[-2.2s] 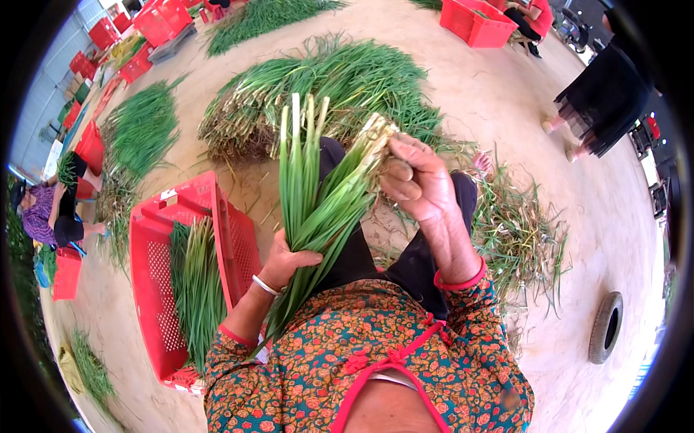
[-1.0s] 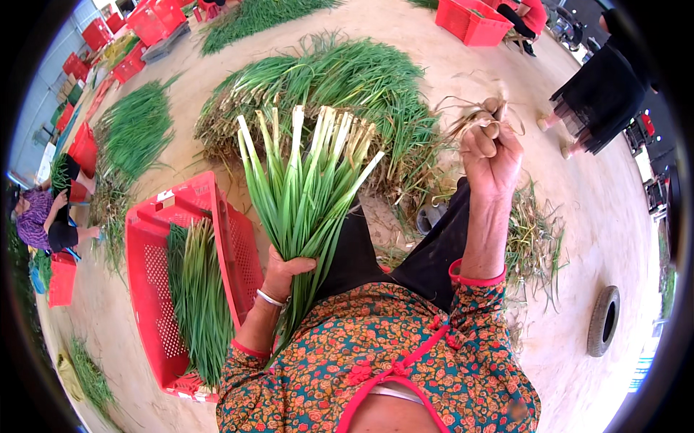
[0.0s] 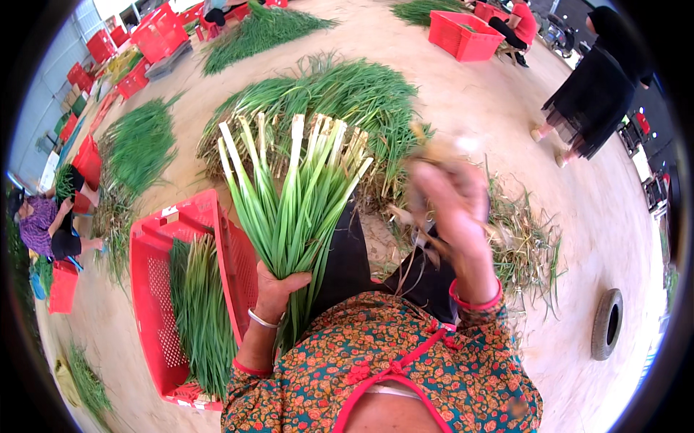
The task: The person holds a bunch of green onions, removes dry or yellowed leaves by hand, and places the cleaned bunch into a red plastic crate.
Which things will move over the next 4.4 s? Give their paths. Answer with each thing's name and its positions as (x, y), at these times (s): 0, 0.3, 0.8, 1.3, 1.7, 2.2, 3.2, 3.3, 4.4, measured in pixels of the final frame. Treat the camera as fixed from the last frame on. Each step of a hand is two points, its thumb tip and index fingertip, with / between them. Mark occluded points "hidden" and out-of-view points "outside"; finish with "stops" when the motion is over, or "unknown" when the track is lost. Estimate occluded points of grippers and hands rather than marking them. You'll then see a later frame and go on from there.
clump of dry onion leaves: (434, 162) (362, 159) (536, 166) (345, 179) (364, 172) (425, 182) hidden hidden hidden
left hand: (308, 277)/(303, 249) (309, 279)/(302, 249) (292, 277)/(292, 248) (281, 275)/(305, 253) (283, 274)/(307, 251) (274, 275)/(301, 255) (276, 278)/(303, 267) (276, 278)/(305, 265) (290, 274)/(307, 248)
right hand: (417, 168)/(412, 171) (354, 174)/(359, 180) (541, 175)/(534, 164) (316, 213)/(316, 186) (341, 180)/(343, 188) (432, 188)/(434, 173) (404, 167)/(405, 157) (402, 161)/(403, 150) (371, 204)/(350, 192)

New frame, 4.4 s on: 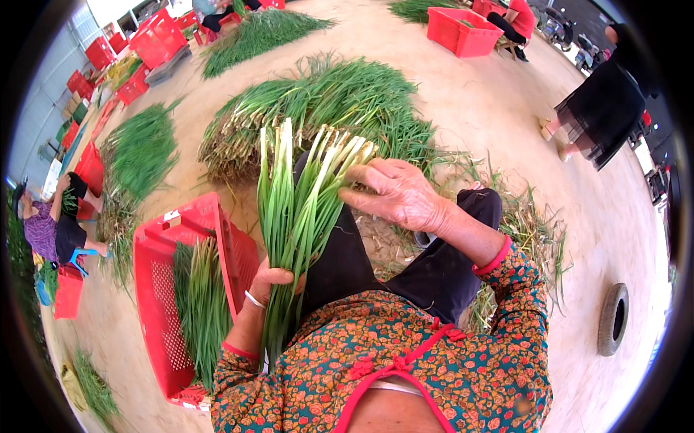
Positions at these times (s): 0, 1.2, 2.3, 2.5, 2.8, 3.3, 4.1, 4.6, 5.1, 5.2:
bunch of green onions: (297, 225) (296, 208) (316, 208) (324, 193) (352, 184) (341, 200) (321, 198) (314, 147) (391, 118) (400, 130)
left hand: (290, 275)/(308, 249) (307, 264)/(304, 232) (316, 263)/(311, 230) (323, 243)/(315, 207) (337, 246)/(324, 197) (321, 292)/(349, 235) (315, 270)/(320, 241) (295, 193)/(287, 148) (385, 158)/(364, 116) (392, 168)/(373, 127)
right hand: (370, 203)/(348, 192) (381, 159)/(382, 154) (443, 144)/(434, 148) (389, 201)/(384, 183) (329, 214)/(329, 190) (335, 242)/(325, 207) (347, 174)/(342, 161) (525, 97)/(526, 95) (499, 125)/(504, 108) (474, 109)/(484, 91)

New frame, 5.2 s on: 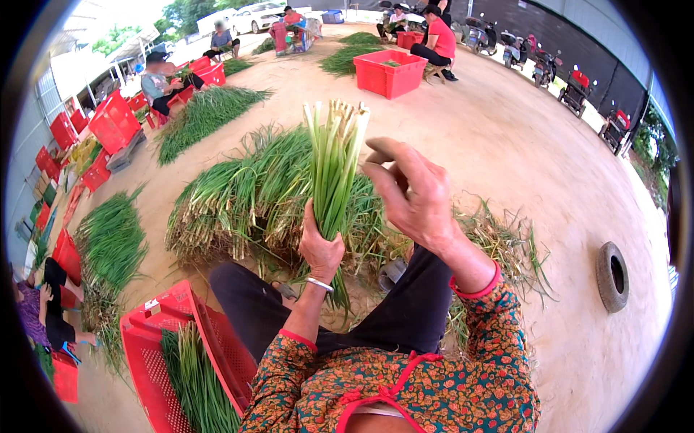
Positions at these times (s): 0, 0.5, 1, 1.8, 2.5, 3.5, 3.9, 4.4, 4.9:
bunch of green onions: (332, 195) (333, 217) (346, 229) (310, 238) (313, 238) (325, 241) (327, 244) stops
left hand: (334, 231)/(306, 199) (327, 258)/(306, 224) (333, 270)/(318, 236) (338, 279)/(334, 261) (340, 286)/(338, 265) (343, 293)/(343, 269) stops
right hand: (373, 168)/(378, 148) (352, 173)/(363, 175) (335, 174)/(344, 163) (329, 200)/(329, 189) (322, 209)/(329, 207) (342, 192)/(346, 188) (408, 123)/(399, 116) (351, 185)/(354, 177) (381, 138)/(382, 145)

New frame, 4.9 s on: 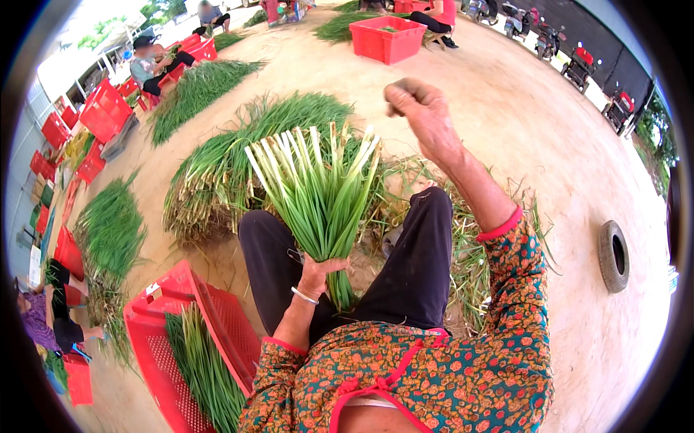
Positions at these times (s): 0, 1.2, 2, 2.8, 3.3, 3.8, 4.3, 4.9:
bunch of green onions: (323, 214) (333, 221) (329, 222) (337, 202) (337, 195) (338, 199) (365, 202) (333, 225)
left hand: (344, 262)/(342, 240) (341, 277)/(346, 252) (345, 273)/(346, 248) (367, 264)/(368, 247) (311, 182)/(301, 163) (323, 178)/(322, 182) (296, 300)/(304, 276) (339, 203)/(311, 144)
right hand: (383, 96)/(383, 104) (380, 156)/(369, 154) (348, 149)/(355, 148) (332, 218)/(317, 201) (320, 212)/(322, 188) (322, 220)/(325, 194) (348, 212)/(353, 193) (327, 259)/(316, 239)

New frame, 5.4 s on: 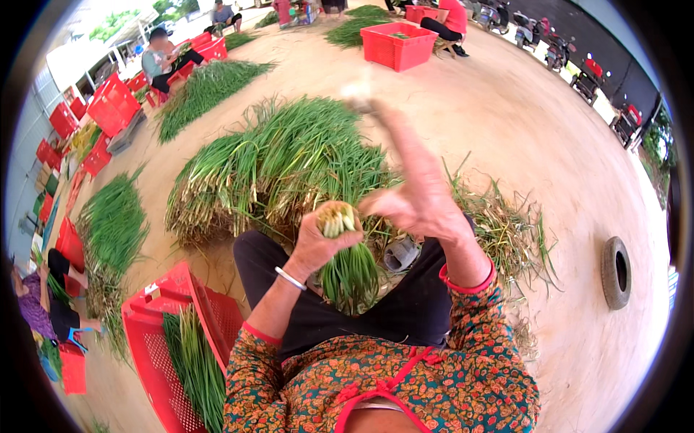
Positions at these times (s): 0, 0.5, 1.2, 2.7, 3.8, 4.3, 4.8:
bunch of green onions: (345, 254) (336, 256) (339, 205) (334, 185) (325, 193) (321, 201) (314, 187)
left hand: (361, 234)/(357, 210) (361, 272)/(357, 260) (329, 293)/(308, 247) (369, 295)/(361, 264) (366, 293)/(360, 263) (355, 285)/(354, 255) (356, 275)/(343, 244)
right hand: (339, 233)/(345, 139) (380, 267)/(333, 282) (326, 248)/(324, 227) unknown

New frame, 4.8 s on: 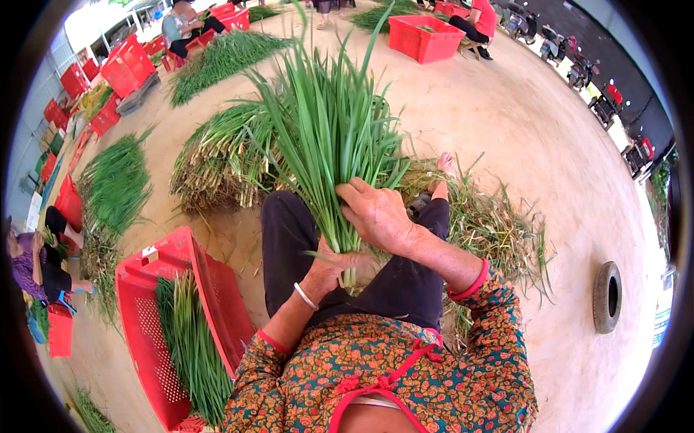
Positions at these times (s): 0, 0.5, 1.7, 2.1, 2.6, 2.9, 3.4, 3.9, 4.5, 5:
bunch of green onions: (334, 162) (337, 172) (340, 179) (348, 170) (338, 170) (333, 176) (329, 183) (325, 195) (321, 196) (319, 191)
left hand: (367, 256)/(356, 223) (366, 258)/(357, 225) (364, 256)/(357, 232) (365, 255)/(352, 225) (367, 258)/(353, 228) (360, 258)/(353, 229) (349, 265)/(354, 233) (328, 282)/(340, 255) (330, 293)/(339, 267) (330, 288)/(338, 261)
right hand: (349, 206)/(346, 192) (347, 221)/(345, 203) (389, 247)/(389, 249) (337, 226)/(339, 213) (337, 220)/(340, 204) (363, 202)/(355, 207) (376, 264)/(372, 261) (404, 212)/(398, 211) (398, 162)/(403, 157) (362, 197)/(364, 192)

